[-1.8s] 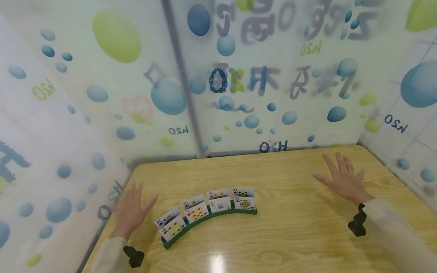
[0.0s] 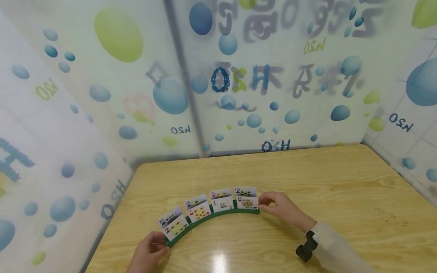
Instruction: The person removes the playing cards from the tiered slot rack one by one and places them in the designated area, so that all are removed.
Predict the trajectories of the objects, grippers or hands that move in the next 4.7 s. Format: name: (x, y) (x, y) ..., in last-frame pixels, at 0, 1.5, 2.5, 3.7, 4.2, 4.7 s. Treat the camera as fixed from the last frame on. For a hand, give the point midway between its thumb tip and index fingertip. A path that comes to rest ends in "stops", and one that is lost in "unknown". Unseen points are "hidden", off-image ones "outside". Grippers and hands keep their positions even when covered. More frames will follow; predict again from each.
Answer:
king of clubs playing card: (248, 204) (248, 204) (263, 200) (277, 183) (276, 182) (280, 184)
right hand: (254, 205) (254, 207) (268, 201) (282, 183) stops

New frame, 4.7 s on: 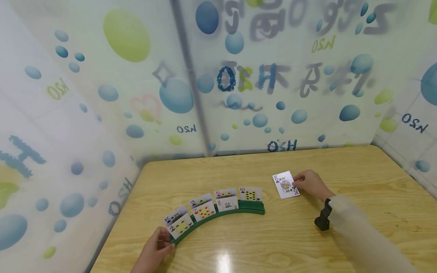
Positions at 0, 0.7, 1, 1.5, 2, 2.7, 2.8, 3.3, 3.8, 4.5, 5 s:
ten of spades playing card: (251, 195) (251, 195) (251, 195) (251, 195) (251, 195) (251, 195) (251, 195) (251, 194) (251, 193) (251, 189) (259, 184)
right hand: (289, 183) (289, 185) (290, 185) (285, 184) (266, 193) (257, 203) (256, 204) (257, 203) (257, 201) (259, 196) (268, 192)

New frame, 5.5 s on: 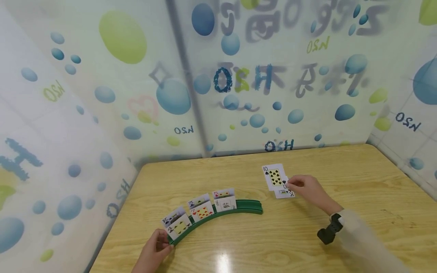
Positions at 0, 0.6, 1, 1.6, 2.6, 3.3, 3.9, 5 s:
ten of spades playing card: (275, 177) (294, 173) (301, 176) (304, 179) (303, 184) stops
right hand: (283, 185) (301, 182) (309, 184) (313, 187) (312, 189) (312, 189) (301, 183) (244, 201)

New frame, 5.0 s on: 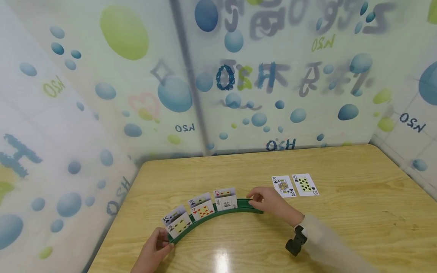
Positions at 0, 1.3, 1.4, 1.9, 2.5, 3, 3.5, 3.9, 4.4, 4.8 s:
joker playing card: (227, 203) (227, 204) (227, 204) (227, 204) (229, 202) (236, 199) (251, 191) (271, 182) (299, 176) (318, 172)
right hand: (245, 200) (234, 209) (233, 209) (234, 208) (236, 204) (243, 200) (259, 193) (279, 186) (308, 181) (326, 179)

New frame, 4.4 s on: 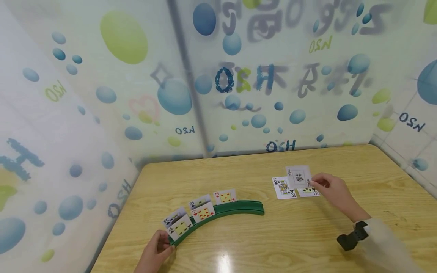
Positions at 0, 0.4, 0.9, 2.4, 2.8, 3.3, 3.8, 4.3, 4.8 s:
joker playing card: (298, 177) (318, 173) (327, 174) (327, 182) stops
right hand: (308, 182) (326, 180) (336, 180) (337, 187) (337, 187) (332, 182) (297, 180) (260, 193) (239, 200)

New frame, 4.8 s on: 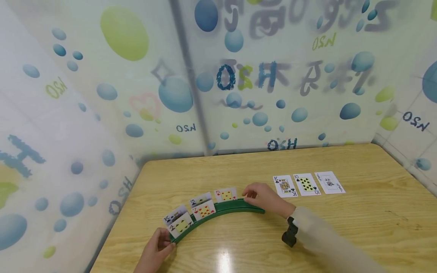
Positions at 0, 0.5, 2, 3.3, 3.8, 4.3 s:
five of diamonds playing card: (226, 195) (226, 195) (227, 193) (280, 167) (310, 162) (336, 161)
right hand: (240, 198) (233, 201) (234, 199) (286, 177) (316, 173) (342, 172)

